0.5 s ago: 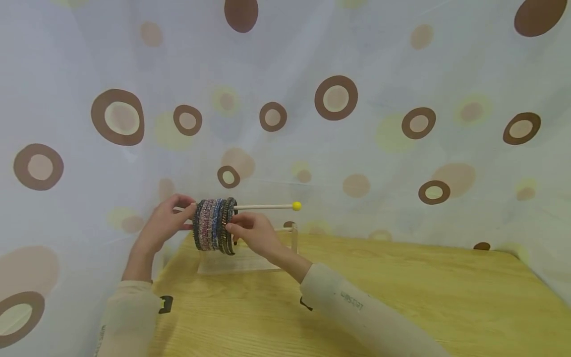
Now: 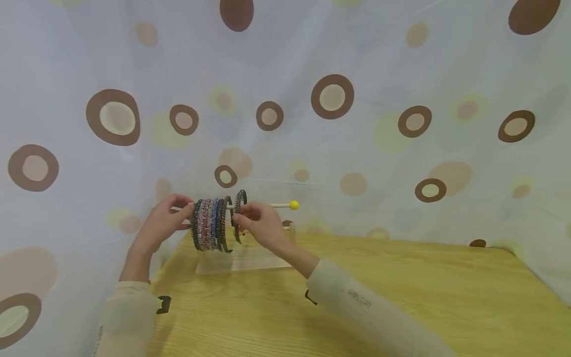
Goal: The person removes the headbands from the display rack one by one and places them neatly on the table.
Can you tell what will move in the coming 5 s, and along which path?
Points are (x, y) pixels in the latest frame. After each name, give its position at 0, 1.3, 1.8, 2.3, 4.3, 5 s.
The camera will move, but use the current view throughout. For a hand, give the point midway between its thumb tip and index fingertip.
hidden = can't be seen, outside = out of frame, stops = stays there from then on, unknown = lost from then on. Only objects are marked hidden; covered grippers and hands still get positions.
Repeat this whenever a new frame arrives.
black toothed headband: (238, 210) (309, 177) (355, 175) (430, 191) hidden (510, 260)
right hand: (243, 214) (302, 186) (350, 189) (427, 207) unknown

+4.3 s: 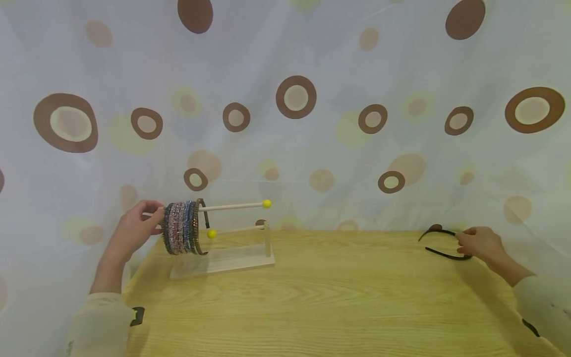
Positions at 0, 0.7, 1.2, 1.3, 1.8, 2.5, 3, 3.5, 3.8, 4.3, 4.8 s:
bronze beaded headband: (194, 227) (194, 227) (194, 227) (194, 227) (194, 227) (195, 224) (208, 210) (233, 190) (265, 184) (328, 192) (408, 212)

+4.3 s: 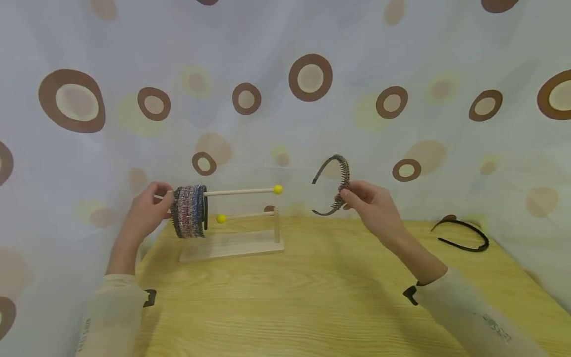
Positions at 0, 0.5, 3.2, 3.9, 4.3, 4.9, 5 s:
bronze beaded headband: (344, 182) (426, 204) hidden (506, 274) stops
right hand: (344, 191) (422, 215) unknown

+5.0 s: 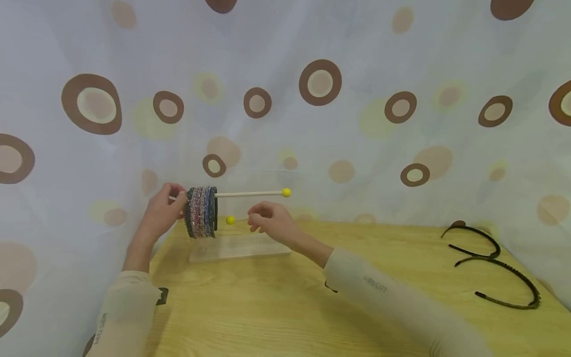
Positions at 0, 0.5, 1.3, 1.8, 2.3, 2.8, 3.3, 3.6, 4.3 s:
dark blue beaded headband: (211, 211) (211, 211) (211, 206) (222, 197) (231, 184) (243, 175) (277, 166) (310, 163) (405, 194)
right hand: (258, 214) (219, 213) (220, 208) (229, 201) (238, 193) (250, 187) (281, 178) (312, 177) (401, 207)

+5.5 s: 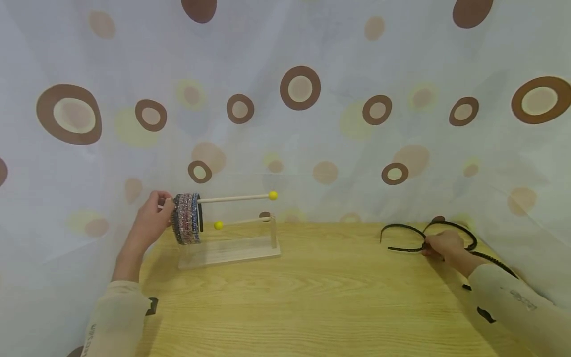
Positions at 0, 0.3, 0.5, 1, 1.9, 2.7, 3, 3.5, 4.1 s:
light blue rhinestone headband: (194, 218) (194, 218) (194, 218) (194, 218) (194, 218) (194, 218) (196, 214) (206, 200) (221, 178)
right hand: (428, 240) (430, 239) (423, 229) (387, 206) (280, 204) (203, 216) (203, 218) (213, 206) (228, 192)

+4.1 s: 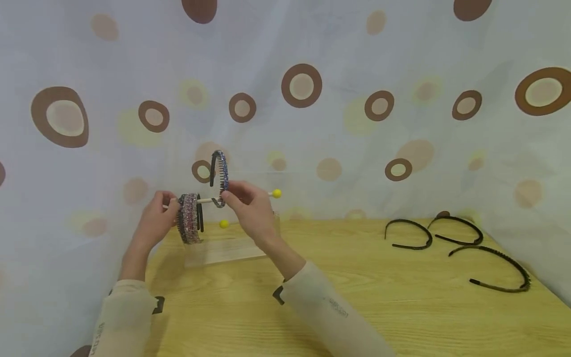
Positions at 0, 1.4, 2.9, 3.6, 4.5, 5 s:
light blue rhinestone headband: (224, 177) (377, 228) (373, 231) stops
left hand: (187, 198) (188, 198) (188, 198) (188, 198) (200, 198) (204, 199)
right hand: (232, 190) (382, 231) (377, 220) (351, 218) (266, 213) (230, 217)

